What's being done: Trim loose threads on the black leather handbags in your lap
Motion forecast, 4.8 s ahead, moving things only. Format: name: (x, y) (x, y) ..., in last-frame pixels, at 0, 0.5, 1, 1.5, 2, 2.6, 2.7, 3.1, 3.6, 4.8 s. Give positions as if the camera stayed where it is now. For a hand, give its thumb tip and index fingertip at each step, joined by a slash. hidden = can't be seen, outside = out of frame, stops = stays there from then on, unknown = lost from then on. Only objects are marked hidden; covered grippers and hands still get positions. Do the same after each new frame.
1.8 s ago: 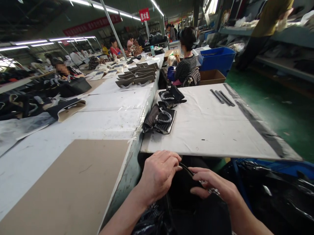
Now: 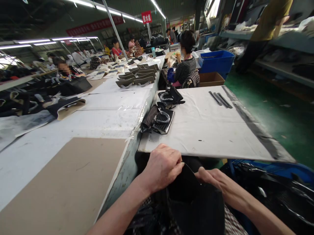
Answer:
black leather handbag: (189, 201) (191, 200) (180, 202) (167, 197) (169, 195) (173, 190) (173, 189) (171, 195) (169, 197) (171, 202)
left hand: (182, 163)/(178, 167) (185, 162)/(181, 166) (178, 169)/(176, 173) (169, 178)/(160, 164) (167, 168)/(169, 171) (169, 163)/(172, 166) (169, 162)/(172, 165) (162, 154)/(160, 159) (162, 172)/(164, 166) (169, 170)/(166, 162)
right hand: (196, 171)/(203, 192) (207, 191)/(206, 198) (183, 174)/(190, 180) (177, 172)/(181, 182) (178, 171)/(174, 166) (178, 166)/(170, 161) (178, 165)/(170, 160) (174, 173)/(169, 177) (175, 168)/(166, 164) (173, 173)/(167, 165)

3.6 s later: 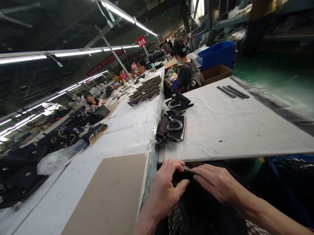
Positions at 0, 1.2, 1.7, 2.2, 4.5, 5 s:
black leather handbag: (196, 208) (199, 213) (195, 209) (194, 205) (203, 201) (204, 203)
left hand: (184, 181)/(184, 175) (190, 179)/(185, 171) (176, 181)/(180, 179) (178, 177)/(181, 178) (184, 181)/(186, 169) (188, 179)/(184, 169)
right hand: (196, 176)/(187, 173) (195, 182)/(187, 174) (189, 178)/(185, 176) (186, 174)/(183, 177) (206, 187)/(199, 180) (206, 172)/(196, 169)

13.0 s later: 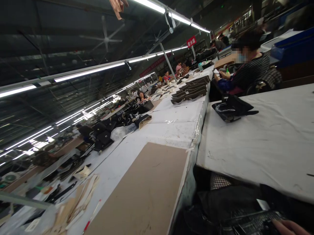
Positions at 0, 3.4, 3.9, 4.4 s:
black leather handbag: hidden (255, 207) (241, 211) (228, 220)

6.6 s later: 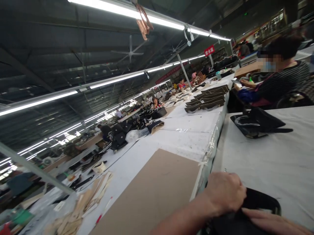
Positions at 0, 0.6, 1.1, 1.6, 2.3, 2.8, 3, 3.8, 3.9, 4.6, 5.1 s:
black leather handbag: (243, 215) (251, 215) outside outside outside outside outside outside outside outside outside
left hand: (245, 190)/(240, 190) (225, 179)/(227, 185) (218, 194)/(219, 197) (232, 201)/(247, 194) (267, 213)/(262, 213) (264, 209)/(258, 208) (264, 214)/(258, 214) (256, 214)/(251, 205) (256, 213)/(251, 206) (260, 214)/(259, 216) (241, 218)/(236, 207)

